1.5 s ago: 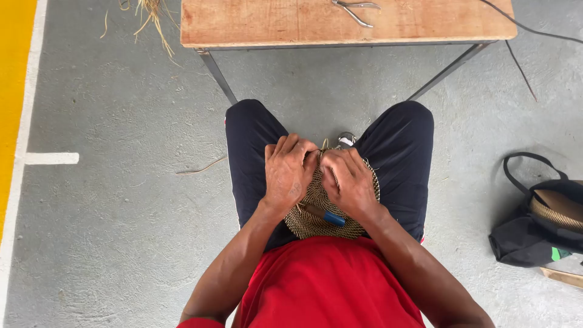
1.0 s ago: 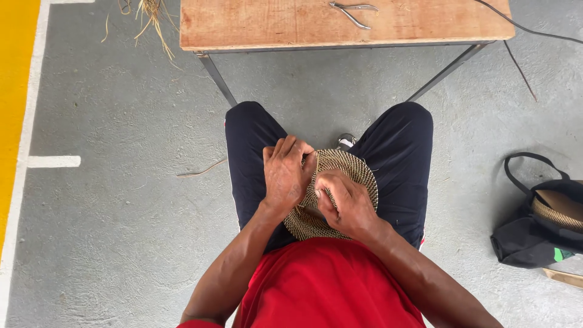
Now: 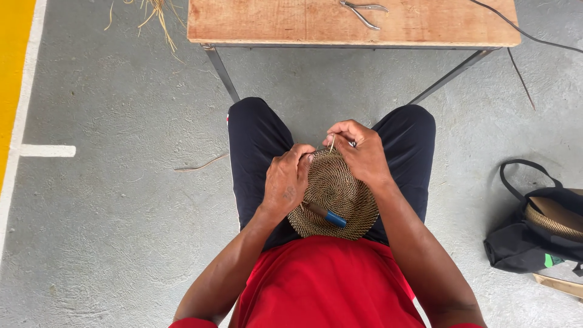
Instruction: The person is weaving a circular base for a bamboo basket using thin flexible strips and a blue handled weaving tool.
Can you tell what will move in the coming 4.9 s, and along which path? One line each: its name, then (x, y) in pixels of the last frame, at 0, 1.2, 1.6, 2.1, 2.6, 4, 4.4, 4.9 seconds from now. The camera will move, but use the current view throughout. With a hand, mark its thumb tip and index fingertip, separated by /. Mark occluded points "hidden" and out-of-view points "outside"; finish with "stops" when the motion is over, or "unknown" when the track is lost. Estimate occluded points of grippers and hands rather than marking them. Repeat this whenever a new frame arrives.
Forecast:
round woven basket base: (333, 194) (337, 195) (336, 194) (335, 195) (336, 196) (344, 173) (347, 177) (348, 178)
blue-handled weaving awl: (325, 214) (325, 214) (325, 214) (325, 214) (325, 214) (331, 181) (336, 179) (335, 177)
short pale weaving strip: (332, 143) (341, 144) (346, 142) (348, 145) (347, 146) (351, 124) stops
left hand: (309, 154)/(311, 151) (318, 158)/(315, 154) (319, 154)/(317, 152) (322, 156)/(320, 152) (324, 158)/(321, 153) (313, 149)/(308, 143) (317, 153)/(313, 146) (317, 153)/(312, 148)
right hand: (333, 135)/(330, 133) (335, 140)/(333, 138) (337, 136)/(334, 135) (338, 141)/(335, 139) (337, 145)/(334, 148) (325, 173)/(326, 149) (323, 179)/(330, 149) (324, 183)/(324, 149)

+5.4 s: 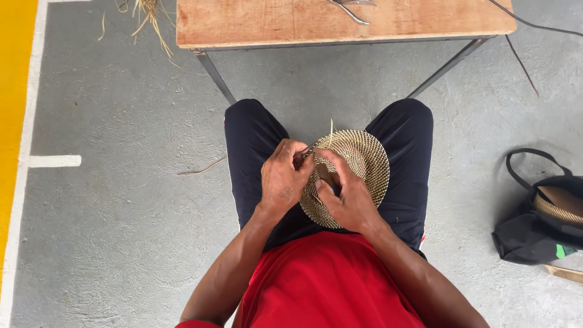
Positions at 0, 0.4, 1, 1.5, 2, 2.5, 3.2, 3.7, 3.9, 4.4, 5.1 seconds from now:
round woven basket base: (344, 179) (344, 177) (346, 179) (345, 181) (331, 181) (327, 196) stops
blue-handled weaving awl: (328, 179) (334, 190) (335, 182) (330, 184) (329, 190) (320, 223) stops
short pale weaving strip: (331, 130) (331, 130) (331, 130) (331, 130) (331, 130) (352, 156) (352, 153) (335, 146) (335, 148) (336, 149) (327, 149)
left hand: (311, 155)/(304, 152) (311, 155)/(305, 148) (311, 158)/(308, 145) (308, 161)/(310, 144) (307, 150)/(308, 134) (323, 162)/(324, 147) (319, 150)/(317, 150) (315, 152)/(313, 152) (317, 153)/(315, 152) (317, 154)/(316, 154) (317, 151)/(315, 148)
right hand: (318, 185)/(318, 152) (322, 180)/(319, 151) (317, 185)/(317, 154) (317, 191)/(317, 156) (322, 199)/(319, 166) (349, 159)/(353, 146) (337, 162)/(344, 148) (339, 136)/(337, 127) (337, 140)/(335, 132) (338, 140)/(334, 134) (339, 154)/(335, 136)

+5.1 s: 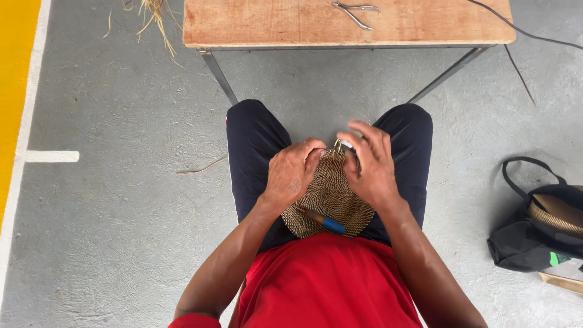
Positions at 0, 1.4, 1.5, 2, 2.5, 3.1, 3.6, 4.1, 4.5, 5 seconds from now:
short pale weaving strip: (338, 145) (344, 139) (344, 141) (340, 147) (340, 148) (330, 163) (335, 153) (335, 146) stops
right hand: (344, 154)/(341, 136) (348, 134)/(348, 128) (348, 135)/(347, 129) (342, 140)/(339, 137) (345, 154)/(342, 140) (334, 178)/(331, 174) (351, 155)/(348, 151) (337, 141)/(331, 132) stops

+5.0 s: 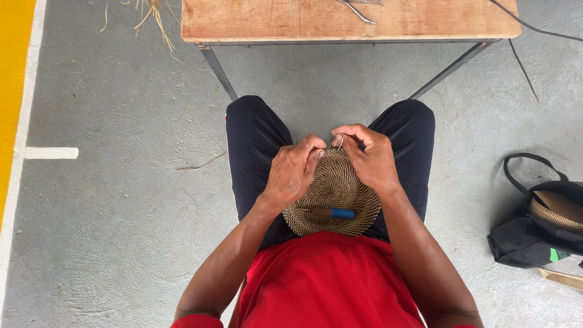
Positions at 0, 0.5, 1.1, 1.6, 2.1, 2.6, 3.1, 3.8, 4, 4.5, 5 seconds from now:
short pale weaving strip: (340, 141) (338, 145) (331, 156) (334, 152) (335, 142) (335, 142) (335, 143) (333, 149) (332, 148) (330, 148) (334, 143)
left hand: (322, 150)/(322, 148) (320, 151)/(336, 134) (321, 147)/(321, 139) (331, 149)/(321, 148) (330, 151)/(319, 151) (320, 148)/(320, 147) (318, 149)/(320, 132) (321, 150)/(335, 134) (319, 149)/(333, 134) (323, 148)/(320, 147) (330, 149)/(322, 147)
right hand: (341, 137)/(335, 131) (348, 148)/(342, 134) (330, 175)/(337, 165) (338, 155)/(340, 154) (340, 133)/(341, 123) (336, 139)/(332, 132) (336, 140)/(332, 136) (334, 153)/(336, 148) (331, 158)/(333, 154) (334, 152)/(336, 149) (335, 139)/(337, 136)

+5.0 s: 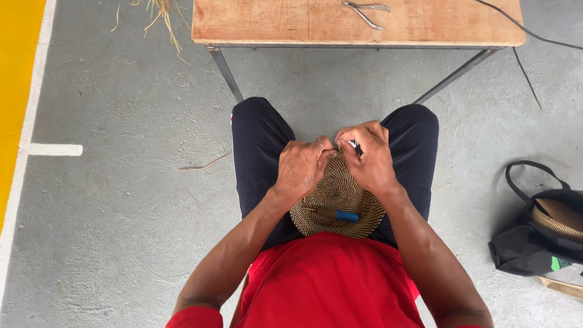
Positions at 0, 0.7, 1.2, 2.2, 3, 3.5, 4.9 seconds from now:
blue-handled weaving awl: (336, 214) (336, 214) (336, 214) (336, 214) (348, 202) (340, 191) (336, 193)
left hand: (335, 152)/(327, 149) (324, 153)/(320, 151) (326, 152)/(318, 154) (331, 149)/(336, 146) (334, 148)/(333, 148) (332, 148)/(333, 149) (346, 158)/(337, 158)
right hand: (340, 142)/(342, 139) (330, 153)/(336, 149) (338, 151)/(342, 149) (344, 128)/(346, 126) (340, 197)/(344, 194) (342, 178)/(333, 183) (361, 164)/(364, 160)

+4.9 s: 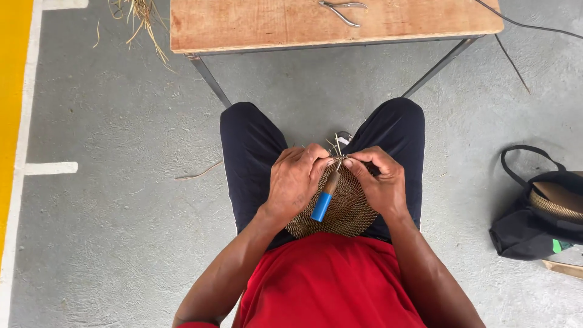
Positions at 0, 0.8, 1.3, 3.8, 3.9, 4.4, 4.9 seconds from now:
round woven basket base: (332, 198) (330, 197) (326, 198) (320, 189) stops
long dark flexible strand: (508, 19) (508, 19) (508, 19) (480, 4) (480, 3) (487, 6) (484, 29)
left hand: (330, 159)/(322, 159) (318, 155)/(321, 136) (317, 147)/(317, 147) (305, 136)/(306, 129) (302, 131)/(303, 125) outside outside

